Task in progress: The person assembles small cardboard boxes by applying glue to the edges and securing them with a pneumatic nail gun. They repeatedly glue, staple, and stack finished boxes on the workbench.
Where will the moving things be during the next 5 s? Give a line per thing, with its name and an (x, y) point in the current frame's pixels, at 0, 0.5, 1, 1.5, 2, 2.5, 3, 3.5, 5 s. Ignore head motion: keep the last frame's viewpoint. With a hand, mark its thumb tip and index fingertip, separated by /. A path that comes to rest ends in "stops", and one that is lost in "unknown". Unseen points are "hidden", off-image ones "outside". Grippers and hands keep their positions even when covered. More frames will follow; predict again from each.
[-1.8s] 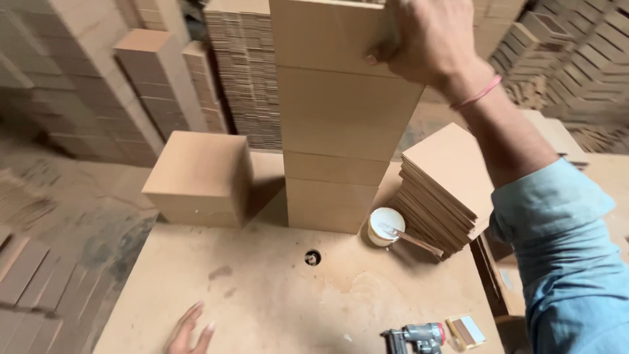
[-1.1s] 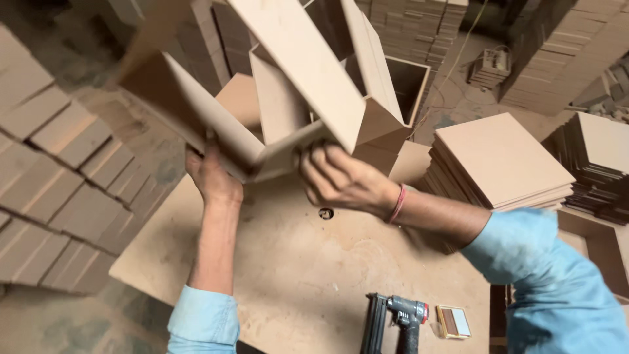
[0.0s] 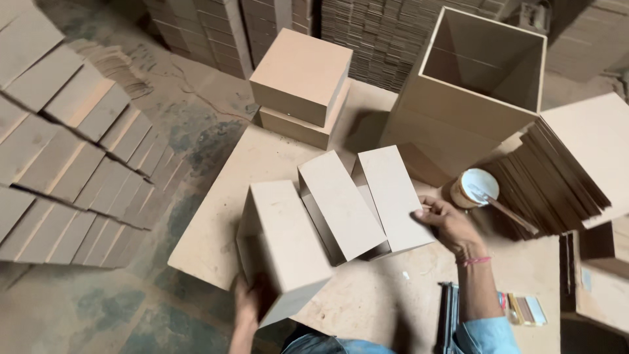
square open box frame: (282, 248) (278, 247) (283, 244) (284, 250) (288, 241) (286, 241) (288, 242) (344, 276) (328, 263)
square open box frame: (393, 200) outside (519, 45) (495, 61) stops
square open box frame: (340, 206) (340, 206) (340, 206) (343, 208) outside outside (534, 28) (534, 28) hidden
glue spatula with wooden handle: (506, 212) (506, 212) (506, 212) (506, 212) (506, 212) (506, 212) (506, 212) (498, 210) (402, 289)
left hand: (260, 278)/(251, 266) (246, 263)/(236, 249) (248, 263)/(240, 247) (251, 264)/(245, 254) (256, 249)/(252, 236) (259, 248)/(255, 233) (263, 252)/(259, 236) (305, 271)/(301, 252) (292, 248)/(292, 233)
right hand: (411, 211)/(403, 201) outside (514, 90)/(516, 56) (350, 217)/(360, 209) outside (595, 31)/outside outside (498, 209)/(499, 202) (425, 292)/(409, 279)

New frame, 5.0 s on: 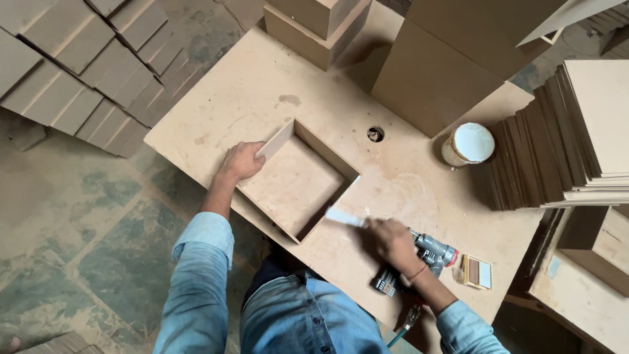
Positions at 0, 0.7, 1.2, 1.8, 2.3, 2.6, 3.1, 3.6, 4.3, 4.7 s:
square open box frame: (298, 181) (314, 190) (312, 190) (310, 203) (309, 205) (319, 201) (315, 200) (314, 200) (311, 202) (315, 197)
glue spatula with wooden handle: (362, 222) (352, 265) (333, 259) (321, 276) (293, 266) (275, 253) (275, 251) (270, 228) (490, 166) (485, 170)
flat square board panel: (602, 116) (602, 116) (602, 116) (602, 116) (602, 116) (602, 116) (602, 116) (602, 116) (602, 116) outside
left hand: (264, 156)/(269, 143) (278, 179)/(277, 167) (253, 171)/(271, 146) (288, 245)/(290, 231) (260, 175)/(288, 171) (271, 197)/(283, 183) (269, 194)/(271, 186) (239, 175)/(247, 158) (282, 235)/(295, 211) (294, 238)/(301, 209)
right hand: (384, 231)/(371, 214) (351, 279)/(359, 263) (313, 280)/(326, 265) (308, 294)/(323, 286) (273, 279)/(288, 263) (264, 274)/(275, 258) (273, 280)/(288, 259) (265, 257)/(276, 235) (476, 149)/(478, 141) (566, 152)/(601, 143)

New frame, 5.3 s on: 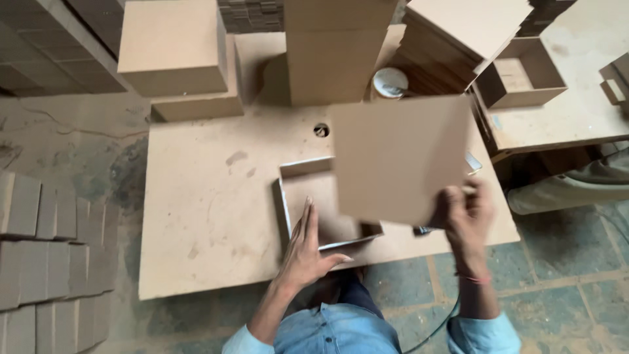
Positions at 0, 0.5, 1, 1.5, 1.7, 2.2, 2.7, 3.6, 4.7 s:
flat square board panel: (401, 160) (330, 198) stops
grey and red pneumatic nail gun: (425, 229) (425, 229) (425, 229) (425, 229) (425, 229) (429, 193) (435, 205) (416, 255) (372, 266)
left hand: (344, 257)/(312, 207) (320, 249)/(289, 216) (316, 249)/(286, 218) (308, 252)/(289, 226) (307, 252)/(289, 228) (304, 254)/(288, 229) (310, 251)/(292, 227) (316, 251)/(298, 226) (303, 254)/(300, 234)
right hand: (452, 186)/(458, 179) (371, 201)/(377, 185) (366, 203)/(375, 187) (384, 238)/(384, 229) (385, 239)/(383, 230) (429, 209)/(433, 197) (432, 209)/(432, 205) (411, 274)/(414, 263) (364, 288)/(372, 279)

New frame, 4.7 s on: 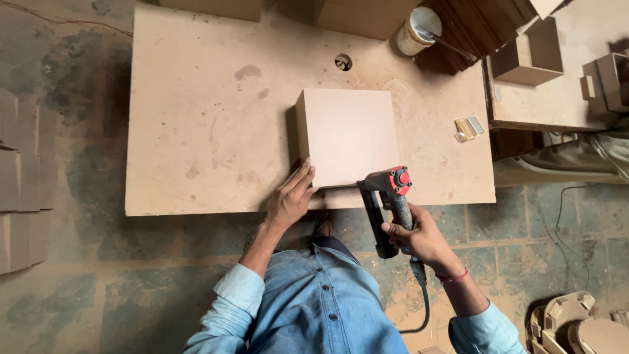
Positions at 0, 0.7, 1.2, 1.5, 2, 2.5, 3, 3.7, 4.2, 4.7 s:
square open box frame: (345, 143) (345, 139) (347, 140) (337, 140) (326, 159) (322, 156) (323, 156) (325, 155) (336, 157) (339, 157)
flat square board panel: (351, 138) (353, 134) (351, 136) (336, 136) (324, 155) (320, 152) (321, 151) (324, 150) (336, 152) (339, 152)
grey and red pneumatic nail gun: (387, 206) (353, 206) (426, 193) (473, 186) (458, 147) (442, 142) (443, 138) (440, 143) (425, 164) (426, 169)
left hand: (312, 189)/(313, 167) (296, 194)/(314, 166) (355, 148)/(351, 128) (391, 108)/(377, 90) (383, 156)/(386, 137) (330, 93)/(310, 90) (330, 93)/(313, 92) (343, 91)/(318, 82) (367, 193)/(350, 181) (363, 199)/(348, 189)
right hand: (381, 225)/(386, 218) (351, 227)/(352, 212) (418, 211)/(421, 207) (461, 201)/(459, 190) (454, 163)/(453, 158) (444, 156)/(436, 147) (448, 154)/(439, 143) (446, 160)/(434, 146) (436, 179)/(421, 165) (435, 184)/(421, 169)

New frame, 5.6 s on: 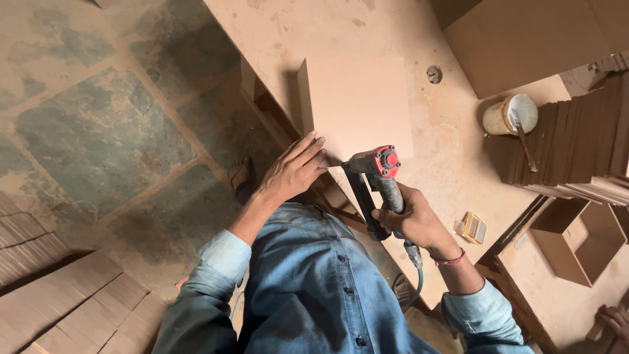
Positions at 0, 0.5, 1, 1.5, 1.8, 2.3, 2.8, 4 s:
square open box frame: (355, 114) (355, 111) (361, 126) (371, 130) (371, 130) (376, 133) (378, 131) (384, 138)
flat square board panel: (360, 110) (359, 106) (365, 124) (373, 127) (373, 127) (379, 129) (382, 127) (389, 135)
grey and red pneumatic nail gun: (374, 187) (436, 196) (451, 237) (459, 210) (452, 204) (429, 207) (415, 210) (422, 234)
left hand: (324, 171)/(323, 155) (301, 119)/(309, 91) (398, 101)/(398, 72) (399, 183)/(413, 164) (398, 179)/(413, 165) (369, 187)/(377, 169) (355, 190)/(363, 168) (339, 143)/(362, 101)
right hand: (378, 215)/(372, 193) (423, 213)/(429, 205) (436, 248)/(441, 251) (447, 227)/(451, 218) (443, 223)/(447, 215) (426, 231)/(429, 214) (411, 235)/(413, 221) (406, 253)/(412, 249)

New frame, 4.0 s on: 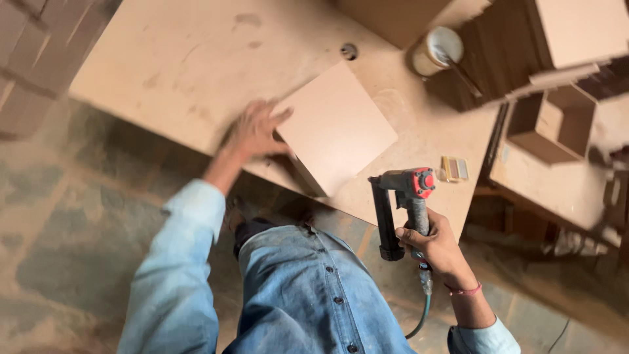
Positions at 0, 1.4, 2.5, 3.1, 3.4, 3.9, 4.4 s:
square open box frame: (331, 133) (356, 147) (355, 145) (354, 147) (353, 148) (342, 152) (345, 122)
flat square board panel: (334, 128) (361, 145) (361, 144) (360, 145) (358, 146) (344, 148) (348, 117)
grey and red pneumatic nail gun: (403, 206) (380, 222) (341, 210) (363, 219) (420, 234) (421, 203) (432, 199)
left hand: (294, 158)/(294, 111) (311, 186)/(315, 165) (293, 179)/(318, 166) (291, 180)/(315, 166) (303, 180)/(310, 163) (311, 140)/(304, 121) (302, 83)/(298, 80)
right hand: (397, 231)/(401, 223) (371, 244)/(377, 227) (331, 236)/(339, 215) (348, 238)/(358, 234) (413, 241)/(413, 237) (422, 211)/(424, 213) (395, 102)/(401, 98)

